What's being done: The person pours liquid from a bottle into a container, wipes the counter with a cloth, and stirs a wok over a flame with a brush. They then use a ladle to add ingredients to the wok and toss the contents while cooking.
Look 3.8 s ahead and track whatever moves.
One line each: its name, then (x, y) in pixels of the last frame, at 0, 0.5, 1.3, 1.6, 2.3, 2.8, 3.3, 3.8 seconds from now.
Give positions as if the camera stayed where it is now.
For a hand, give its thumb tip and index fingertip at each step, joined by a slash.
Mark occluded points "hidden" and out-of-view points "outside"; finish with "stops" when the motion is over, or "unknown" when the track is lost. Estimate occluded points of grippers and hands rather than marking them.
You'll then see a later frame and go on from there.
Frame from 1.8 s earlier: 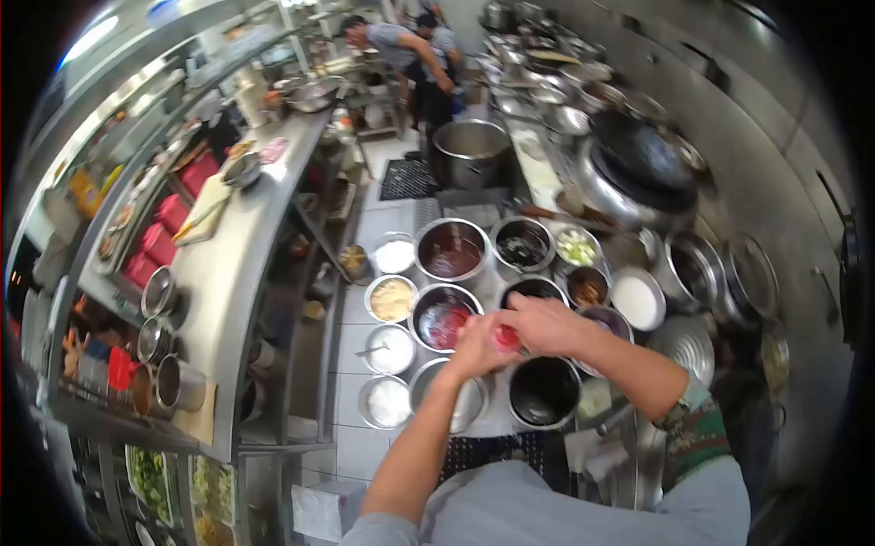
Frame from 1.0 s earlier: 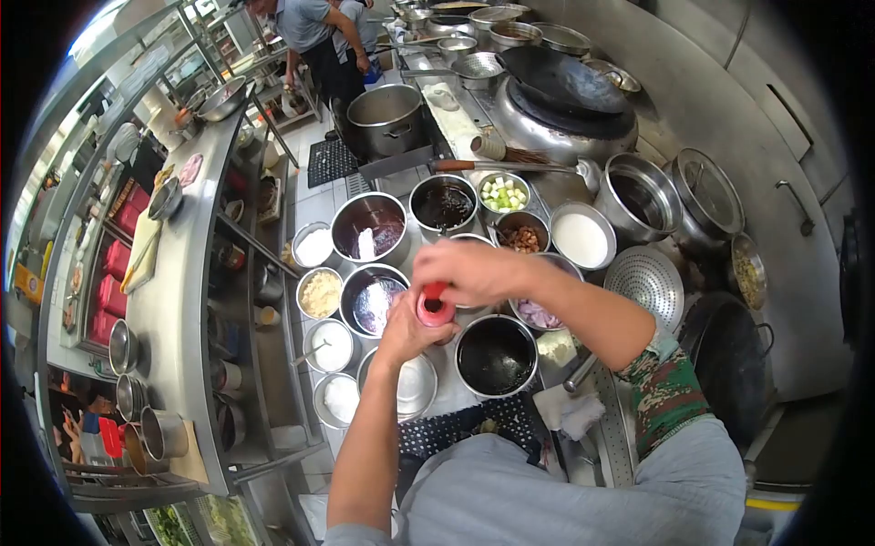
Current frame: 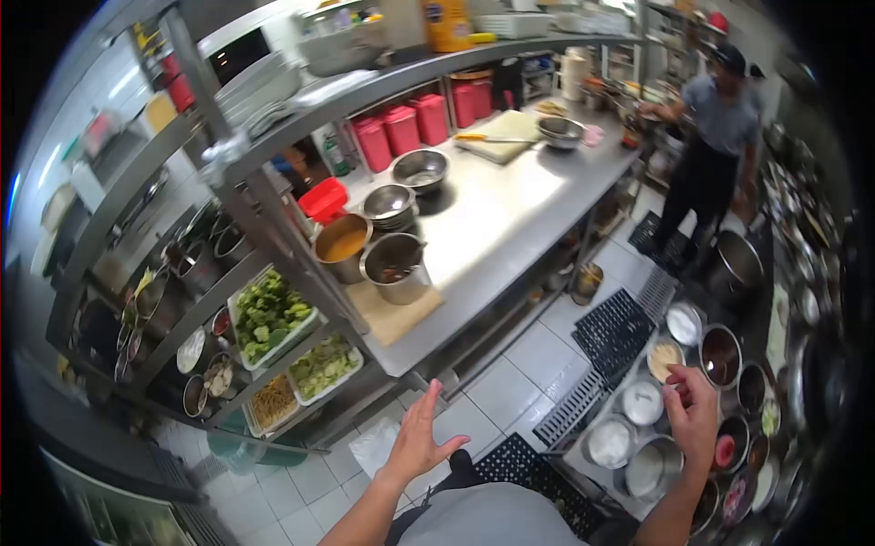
dark sauce bottle with gold cap and dark label: (632, 134) (632, 134) (632, 134) (580, 205) (494, 306) (572, 483) outside (710, 537)
left hand: (466, 441)/(432, 382) (330, 360)/(291, 328) unknown
right hand: (670, 393)/(672, 371) (528, 309)/(532, 292) unknown

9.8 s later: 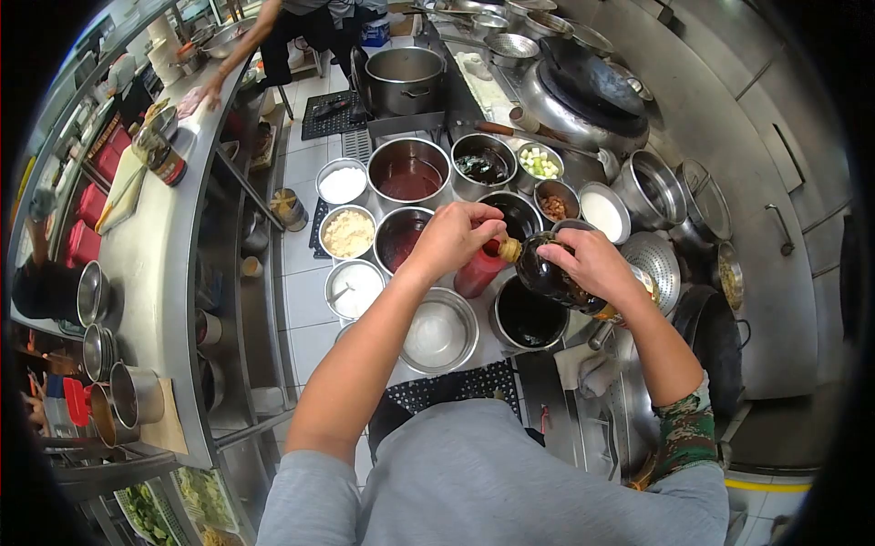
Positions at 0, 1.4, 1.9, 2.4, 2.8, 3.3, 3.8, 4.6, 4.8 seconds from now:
soy sauce bottle with yellow and red label: (567, 277) (586, 267) (587, 266) (588, 266) (590, 265) (593, 265) (595, 264) stops

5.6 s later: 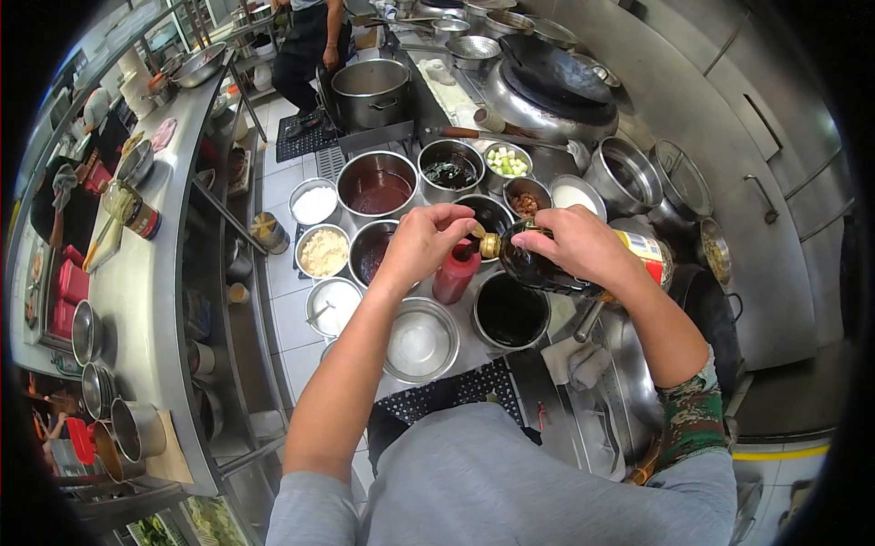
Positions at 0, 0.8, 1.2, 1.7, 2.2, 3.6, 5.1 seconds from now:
soy sauce bottle with yellow and red label: (577, 258) (577, 256) (579, 256) (581, 256) (584, 254) (588, 249) (423, 333)
right hand: (520, 241)/(550, 242) (520, 241)/(553, 240) (519, 241)/(554, 241) (518, 241)/(554, 238) (519, 241)/(554, 237) (519, 239)/(549, 235) (486, 259)/(494, 283)

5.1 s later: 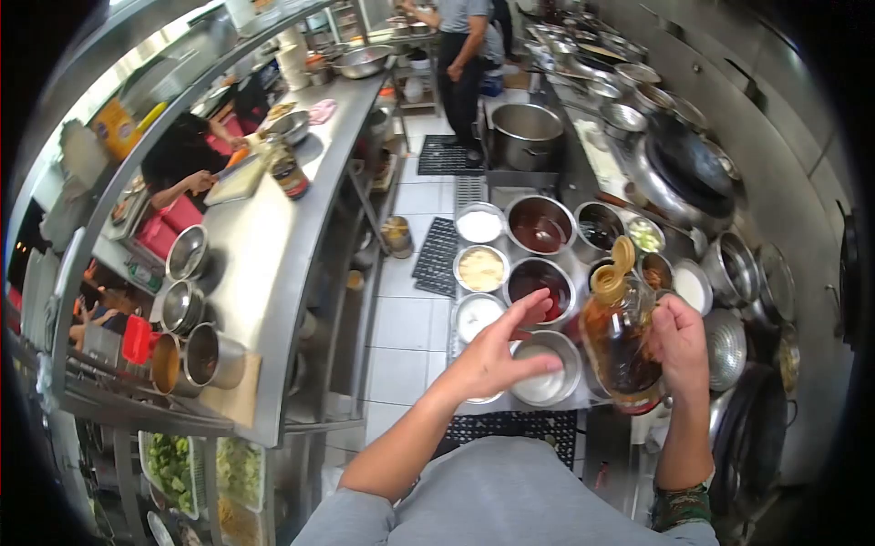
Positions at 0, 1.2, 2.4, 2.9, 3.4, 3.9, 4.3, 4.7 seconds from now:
red squeeze bottle cap: hidden (656, 323) (601, 307) stops
soy sauce bottle with yellow and red label: (622, 341) (215, 285) (223, 291) stops
left hand: (554, 363)/(543, 290) (330, 287)/(279, 262) (602, 334)/(592, 293) stops
right hand: (652, 306)/(648, 327) (662, 329)/(657, 318) (615, 312)/(606, 301) (618, 314)/(608, 308) (613, 313)/(610, 295) (606, 310)/(617, 293) stops

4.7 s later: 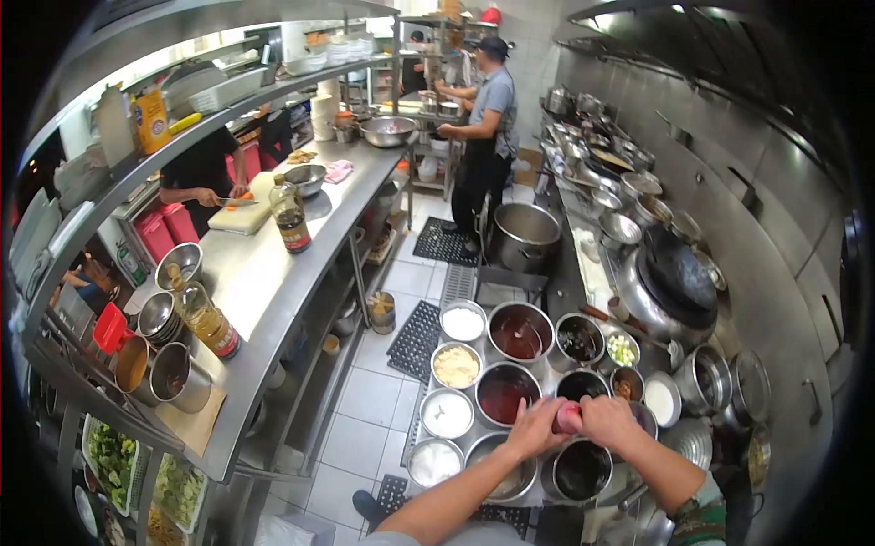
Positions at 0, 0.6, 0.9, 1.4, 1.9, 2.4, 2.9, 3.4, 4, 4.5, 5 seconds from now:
dark sauce bottle with gold cap and dark label: (288, 217) (288, 217) (288, 217) (288, 217) (288, 217) (288, 217) (278, 217) (243, 274) (240, 273) (241, 268) (218, 256)
left hand: (567, 437)/(565, 398) (573, 436)/(563, 399) (571, 436)/(562, 400) (528, 452)/(512, 392) (283, 430)/(258, 378) (236, 372)/(214, 346) (245, 311)/(226, 294) (257, 264)/(224, 252) (254, 277)/(220, 261) (254, 271)/(234, 257) (205, 281)/(178, 262)
right hand: (570, 418)/(585, 410) (563, 412)/(577, 405) (562, 409)/(578, 404) (560, 407)/(586, 400) (363, 321)/(392, 306) (276, 203)/(290, 195) (264, 199)/(270, 196) (229, 247)/(232, 241) (233, 258)/(231, 248) (229, 258)/(237, 246) (227, 220)/(226, 223)

